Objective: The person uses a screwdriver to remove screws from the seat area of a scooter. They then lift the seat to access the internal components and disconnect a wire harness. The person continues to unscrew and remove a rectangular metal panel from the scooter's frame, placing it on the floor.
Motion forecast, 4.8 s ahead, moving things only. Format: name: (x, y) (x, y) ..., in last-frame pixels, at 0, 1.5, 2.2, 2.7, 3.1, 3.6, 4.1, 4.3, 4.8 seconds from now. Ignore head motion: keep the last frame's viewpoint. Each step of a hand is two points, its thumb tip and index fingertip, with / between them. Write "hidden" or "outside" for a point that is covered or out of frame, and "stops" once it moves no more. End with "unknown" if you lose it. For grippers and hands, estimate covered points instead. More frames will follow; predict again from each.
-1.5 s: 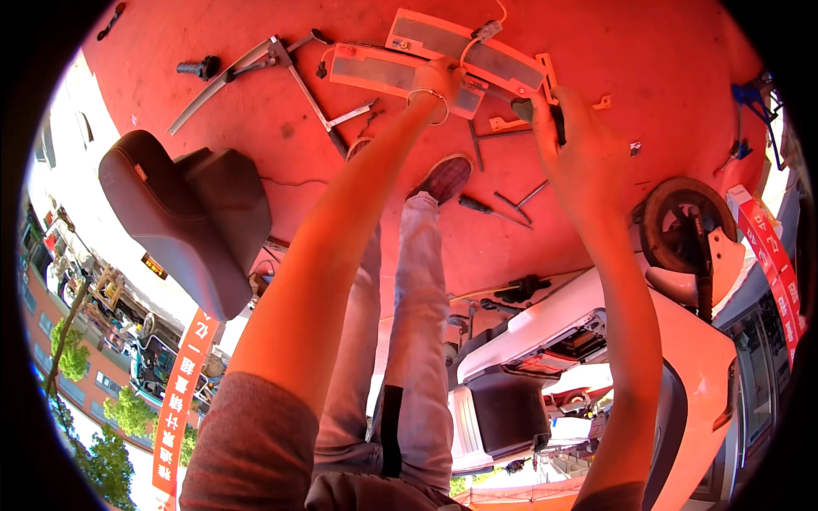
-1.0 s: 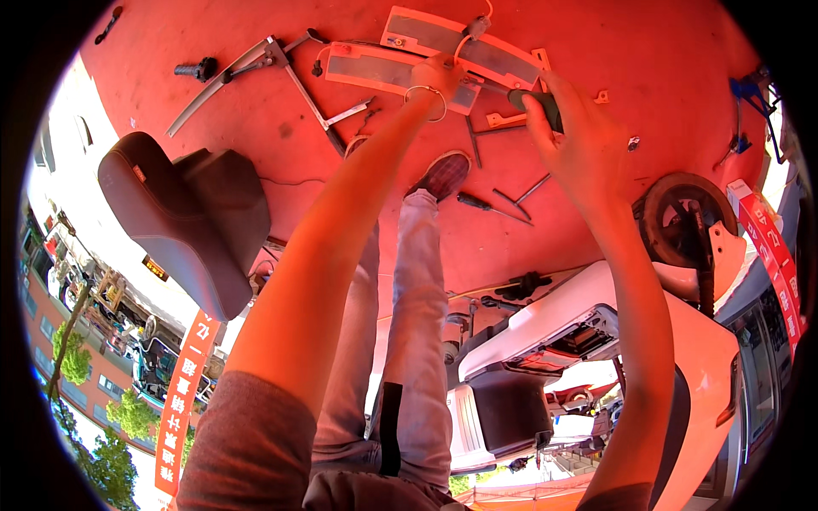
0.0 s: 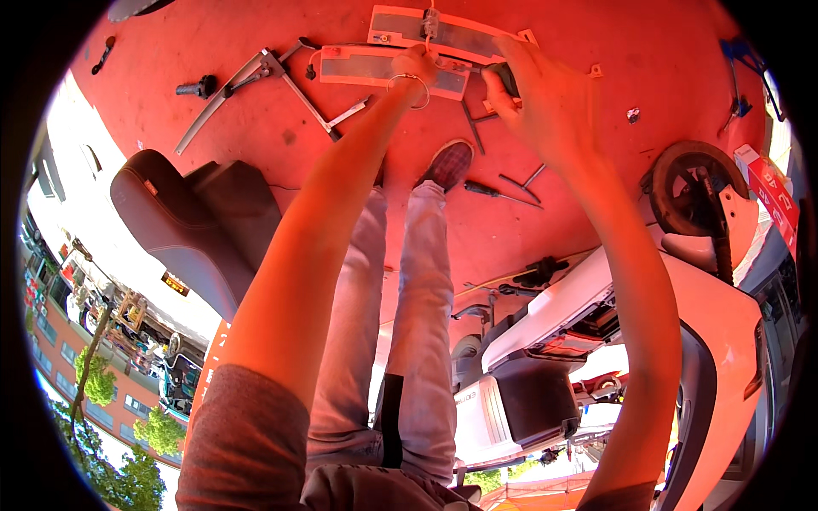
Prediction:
long screwdriver with dark green handle: (496, 74) (488, 97) (555, 398) (574, 388) (574, 387) (580, 388) stops
orange cable with clear fuse connector: (431, 24) (424, 29) (540, 319) (594, 330) stops
left hand: (432, 51)/(431, 59) (433, 53)/(434, 58) (523, 330)/(524, 328) (571, 333)/(572, 325) (573, 322)/(569, 319) (577, 330)/(571, 324) (584, 380)/(583, 384) stops
right hand: (485, 78)/(504, 52) (483, 97)/(506, 92) (563, 417)/(571, 417) (579, 404)/(580, 404) (579, 401)/(580, 401) (580, 400)/(591, 396) (579, 403)/(589, 399) (578, 398)/(587, 394) (584, 398)/(595, 394)

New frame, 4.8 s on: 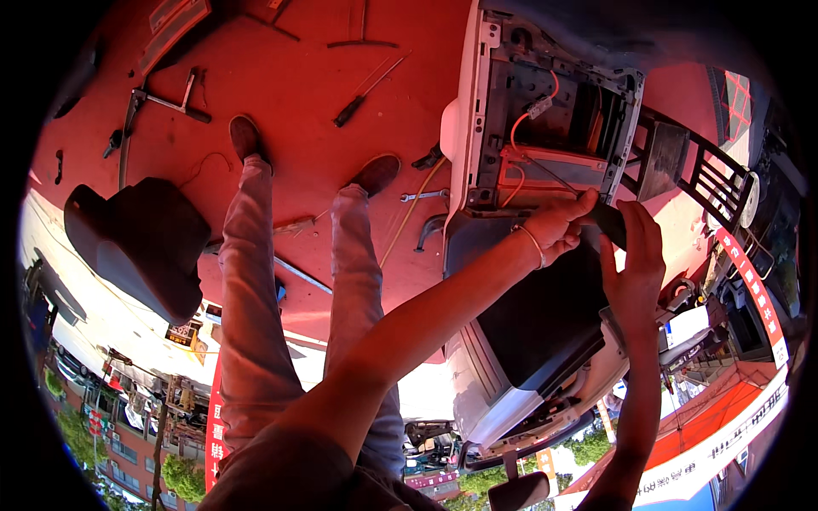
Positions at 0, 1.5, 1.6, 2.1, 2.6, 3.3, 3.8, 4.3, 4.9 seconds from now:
long screwdriver with dark green handle: (591, 204) (129, 55) (118, 52) (118, 51) (113, 48) (120, 44) (92, 68) stops
short orange jumper wire with black cap: (130, 68) (130, 68) (134, 66) (155, 57) (160, 54) (163, 52) (164, 53) (171, 53) (179, 47)
left hand: (591, 186)/(588, 206) (131, 74)/(132, 67) (141, 62)/(142, 55) (153, 57)/(154, 52) (159, 52)/(156, 43) (163, 50)/(158, 41) (162, 52)/(159, 45) (164, 52)/(170, 55) (178, 56)/(182, 54)
right hand: (611, 230)/(625, 204) (130, 38)/(146, 42) (119, 37)/(133, 39) (118, 39)/(131, 39) (109, 34)/(124, 28) (116, 28)/(132, 23) (92, 73)/(92, 61) unknown

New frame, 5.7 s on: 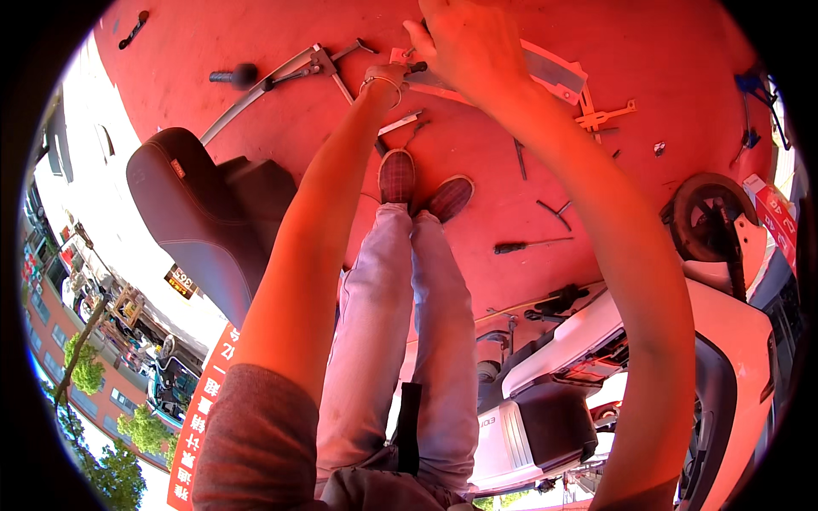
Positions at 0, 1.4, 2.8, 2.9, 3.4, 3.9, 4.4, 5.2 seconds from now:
long screwdriver with dark green handle: hidden (564, 374) (510, 456) (513, 461) (541, 474) (586, 463) (624, 439) (626, 422)
short orange jumper wire with black cap: (413, 68) (555, 278) (530, 454) (526, 454) (541, 450) (582, 429) (608, 398) (613, 384)
left hand: (408, 65)/(411, 71) (495, 224)/(499, 227) (524, 391)/(523, 384) (524, 395)/(525, 385) (539, 399)/(540, 393) (574, 386)/(573, 382) (612, 370)/(611, 367) (613, 355)/(611, 351)
right hand: (408, 27)/(416, 10) (593, 410)/(577, 403) (512, 473)/(505, 467) (513, 477)/(508, 472) (538, 484)/(539, 482) (575, 473)/(587, 470) (624, 446)/(629, 445) (625, 427)/(629, 427)

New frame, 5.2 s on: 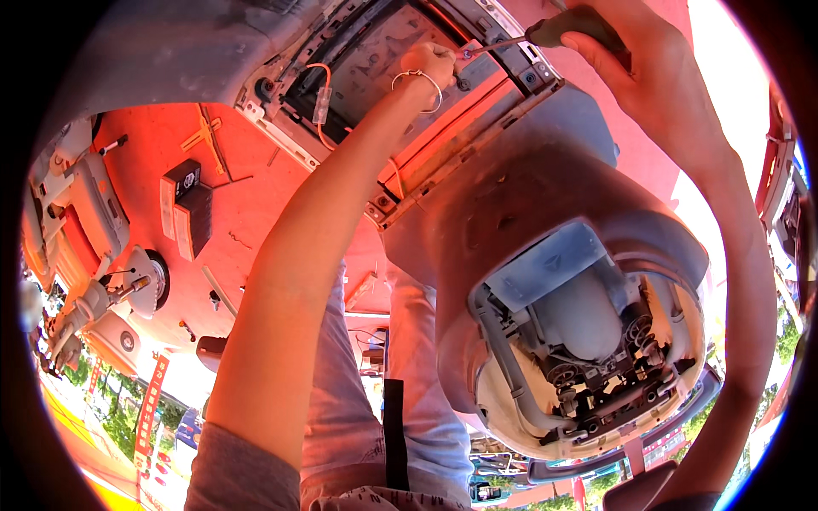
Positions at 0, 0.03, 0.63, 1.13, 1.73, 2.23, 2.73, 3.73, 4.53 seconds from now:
long screwdriver with dark green handle: (534, 36) (535, 36) (508, 25) (510, 23) (497, 19) (496, 10) (394, 5) hidden hidden
orange cable with clear fuse connector: (322, 105) (322, 105) (322, 105) (322, 105) (322, 105) (322, 105) (319, 107) (331, 125) (313, 90)
short orange jumper wire with black cap: (459, 74) (460, 74) (463, 27) (463, 27) (463, 27) (463, 27) (463, 27) (442, 38) (476, 22)
black battery with grey and orange top: (447, 92) (447, 92) (447, 92) (447, 92) (447, 92) (447, 92) (447, 92) (405, 114) (415, 100)
left hand: (453, 55)/(453, 57) (454, 56)/(453, 58) (345, 101)/(353, 98) (248, 120)/(257, 127) (245, 177)/(239, 174) (304, 147)/(299, 139) (310, 121)/(311, 125) (342, 142)/(361, 157) (327, 98)/(341, 121)
right hand: (584, 43)/(591, 20) (584, 44)/(592, 20) (567, 31)/outside (550, 0)/outside (535, 3)/outside (530, 3)/outside outside (427, 33)/(456, 44) outside

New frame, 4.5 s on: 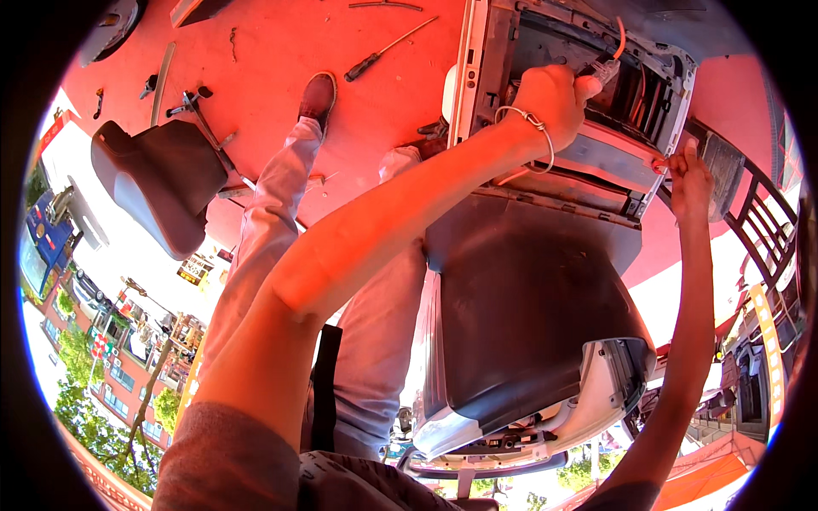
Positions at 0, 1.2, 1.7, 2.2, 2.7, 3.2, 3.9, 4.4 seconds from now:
orange cable with clear fuse connector: (598, 74) (107, 148) (130, 69) (158, 24) (165, 23) stops
short orange jumper wire with black cap: (665, 164) (228, 151) (210, 21) outside stops
black battery with grey and orange top: (601, 153) (175, 132) (186, 49) (203, 22) stops
left hand: (596, 91)/(571, 107) (103, 176)/(130, 189) (145, 72)/(152, 76) (168, 29)/(173, 31) (200, 62)/(211, 62) (272, 42)/(286, 49) (304, 75)/(314, 81) (260, 46)/(272, 51)
right hand: (689, 139)/(682, 148) (225, 83)/(263, 129) (210, 4)/(212, 13) (232, 17)/(240, 17) (342, 95)/(342, 102) (576, 96)/(574, 96) (569, 39)/(565, 43) (552, 109)/(544, 119)

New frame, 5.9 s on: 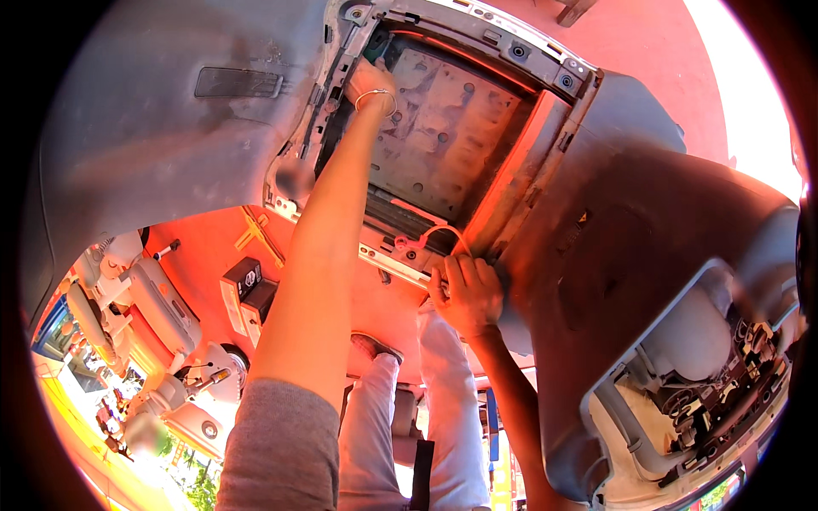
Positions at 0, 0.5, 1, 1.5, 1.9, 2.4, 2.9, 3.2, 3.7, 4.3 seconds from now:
long screwdriver with dark green handle: (381, 64) (390, 66) (390, 62) (432, 95) (309, 342) (269, 370) (257, 365) (255, 362) (246, 366) (232, 372)
left hand: (381, 59)/(363, 59) (394, 78)/(358, 69) (406, 79)/(380, 68) (423, 74)/(407, 76) (317, 384)/(321, 337) (281, 370)/(286, 363) (271, 322)/(266, 320) (271, 327)/(265, 323) (273, 325)/(268, 322) (276, 319)/(270, 320)
right hand: (443, 268)/(451, 263) (448, 266)/(454, 260) (456, 260)/(459, 262) (461, 259)/(462, 251) (482, 248)/(494, 231) (273, 382)/(283, 377) (258, 370)/(259, 363) (253, 365)/(255, 359) (247, 369)/(243, 363) (230, 371)/(223, 368)

